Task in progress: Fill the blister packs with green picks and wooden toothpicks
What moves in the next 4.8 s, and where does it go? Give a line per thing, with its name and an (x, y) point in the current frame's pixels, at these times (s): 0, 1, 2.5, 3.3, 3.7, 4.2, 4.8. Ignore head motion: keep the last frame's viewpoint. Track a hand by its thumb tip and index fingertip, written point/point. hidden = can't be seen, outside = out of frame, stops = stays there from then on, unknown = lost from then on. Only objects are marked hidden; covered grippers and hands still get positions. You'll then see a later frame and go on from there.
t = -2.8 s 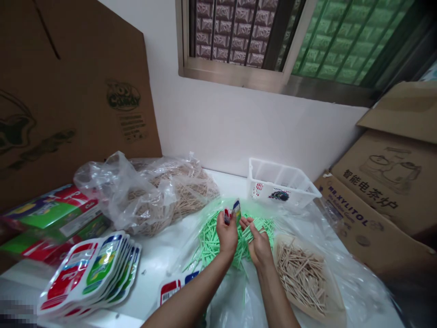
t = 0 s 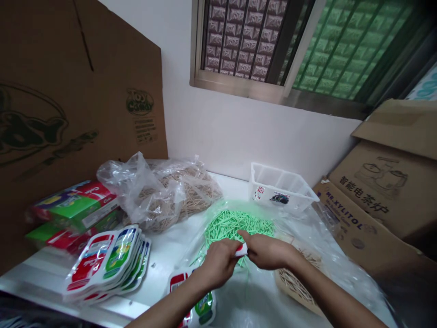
red and green twin candy pouch: (240, 251) (228, 266) (207, 265) (203, 267) (205, 265) (222, 259) (224, 258)
single green pick: hidden hidden hidden hidden (237, 235) (246, 226) (244, 244)
left hand: (236, 256)/(243, 256) (237, 243)/(238, 251) (220, 252)/(217, 254) (216, 256)/(215, 257) (220, 254)/(215, 257) (236, 256)/(228, 257) (237, 258)/(232, 254)
right hand: (251, 254)/(237, 238) (243, 236)/(243, 242) (248, 246)/(245, 246) (241, 249)/(236, 241) (237, 237)/(240, 241) (245, 228)/(247, 232) (243, 248)/(241, 231)

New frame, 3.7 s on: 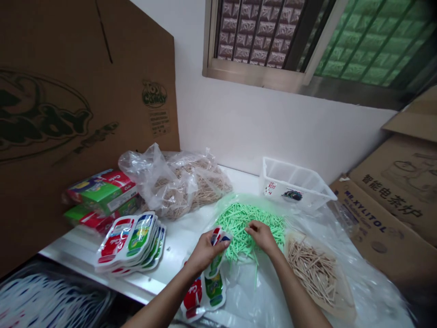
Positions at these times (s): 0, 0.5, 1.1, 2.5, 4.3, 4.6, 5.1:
red and green twin candy pouch: (216, 251) (233, 248) (235, 247) (258, 247) (307, 223) (294, 229) (267, 238)
single green pick: (247, 227) (257, 218) (254, 236) hidden hidden hidden hidden
bunch of wooden toothpicks: hidden hidden hidden hidden (325, 246) (317, 239) (282, 237)
left hand: (231, 243)/(225, 245) (247, 246)/(239, 246) (248, 248)/(243, 244) (258, 236)/(256, 242) (310, 223)/(311, 228) (298, 232)/(295, 233) (271, 240)/(264, 245)
right hand: (246, 228)/(249, 232) (256, 220)/(258, 224) (254, 239)/(252, 223) (300, 265)/(302, 266) (322, 243)/(314, 243) (320, 246)/(317, 253) (286, 249)/(281, 249)

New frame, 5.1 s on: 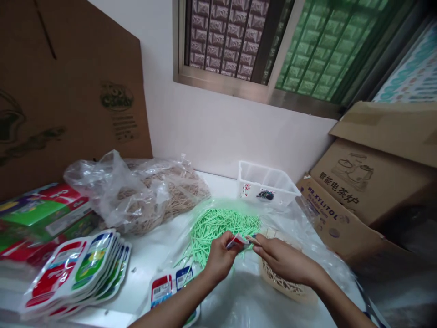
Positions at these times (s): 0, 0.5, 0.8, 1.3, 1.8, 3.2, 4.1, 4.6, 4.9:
red and green twin candy pouch: (239, 242) (236, 245) (228, 247) (234, 250) (224, 296) (223, 293) (221, 295) (219, 289) (206, 269)
bunch of wooden toothpicks: (251, 240) (240, 249) (232, 246) hidden hidden hidden hidden hidden hidden
left hand: (243, 244)/(236, 250) (231, 248)/(236, 246) (228, 247)/(228, 248) (224, 256)/(234, 255) (232, 257)/(232, 265) (222, 254)/(230, 255) (221, 259)/(230, 268) (219, 265)/(225, 270) (201, 271)/(208, 256)
right hand: (255, 251)/(251, 251) (241, 257)/(245, 262) (237, 252)/(240, 262) (245, 256)/(241, 246) (230, 255)/(218, 242) (228, 246)/(227, 247) (226, 249)/(227, 256) (223, 251)/(221, 256) (223, 264)/(222, 256)

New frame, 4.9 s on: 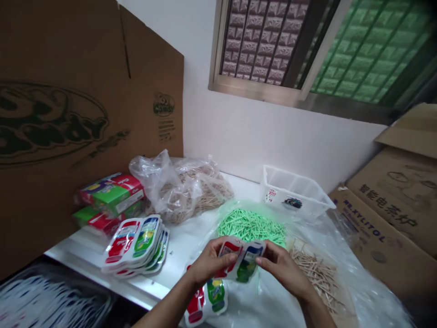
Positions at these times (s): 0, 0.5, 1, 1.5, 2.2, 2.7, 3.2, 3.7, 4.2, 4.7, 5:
red and green twin candy pouch: (240, 260) (165, 240) (133, 245) (134, 238) stops
red and green twin candy pouch: (206, 295) (206, 295) (206, 295) (201, 290) (211, 257) (231, 282) (210, 257) (211, 234) (251, 213) (247, 212) (242, 214)
left hand: (239, 259)/(242, 249) (153, 238)/(144, 215) (143, 245)/(144, 242) (187, 271)/(184, 277) (207, 248)/(209, 260) (236, 270)/(235, 261) (218, 244)/(215, 249) (215, 226)/(213, 230) (249, 214)/(251, 214) (247, 212)/(248, 216) (240, 209)/(240, 213)
right hand: (257, 258)/(254, 252) (180, 233)/(184, 238) (173, 231)/(174, 235) (226, 271)/(225, 278) (220, 263)/(218, 264) (240, 270)/(235, 270) (247, 246)/(239, 236) (243, 227)/(242, 226) (249, 230)/(247, 231) (256, 223)/(247, 224) (258, 236)/(254, 240)

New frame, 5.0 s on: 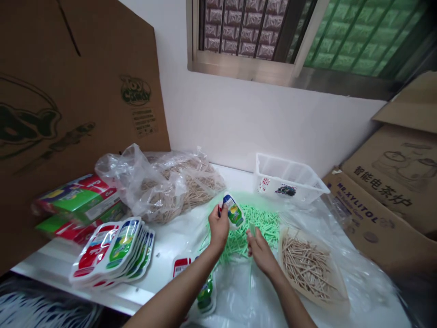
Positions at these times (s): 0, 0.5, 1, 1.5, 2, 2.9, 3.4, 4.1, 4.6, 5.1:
red and green twin candy pouch: (229, 210) (220, 221) (227, 229) (234, 237) (238, 244) (238, 276) (239, 281) (241, 287) (242, 292) (243, 294)
bunch of green picks: (252, 231) (245, 263) (255, 260) (259, 248) (250, 244) hidden hidden hidden hidden hidden
left hand: (228, 205)/(228, 208) (223, 216)/(220, 216) unknown
right hand: (249, 231)/(245, 234) (249, 275)/(250, 275) (257, 265)/(254, 267) (261, 256)/(258, 255) (259, 251)/(257, 252) (259, 227)/(252, 221) (254, 244)/(253, 244) (254, 245)/(251, 241) (254, 245)/(252, 241) (256, 250)/(255, 249)

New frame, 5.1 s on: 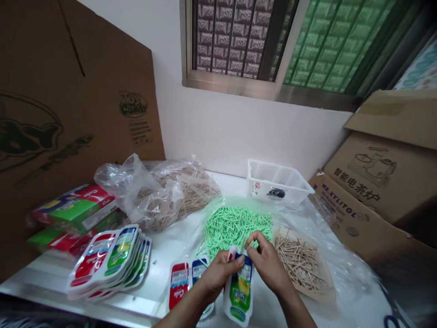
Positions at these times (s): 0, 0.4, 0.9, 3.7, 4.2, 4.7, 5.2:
red and green twin candy pouch: (238, 285) (237, 286) (233, 259) hidden (248, 237) (241, 241) (243, 252)
bunch of wooden toothpicks: hidden hidden hidden (296, 244) (261, 234) (253, 239) hidden
left hand: (246, 257)/(249, 266) (244, 261)/(245, 269) (248, 266)/(244, 250) unknown
right hand: (249, 247)/(248, 246) (244, 244)/(241, 244) (248, 253)/(240, 246) (298, 239)/(293, 240) (268, 240)/(267, 247) (260, 245)/(261, 252) (262, 252)/(248, 240)

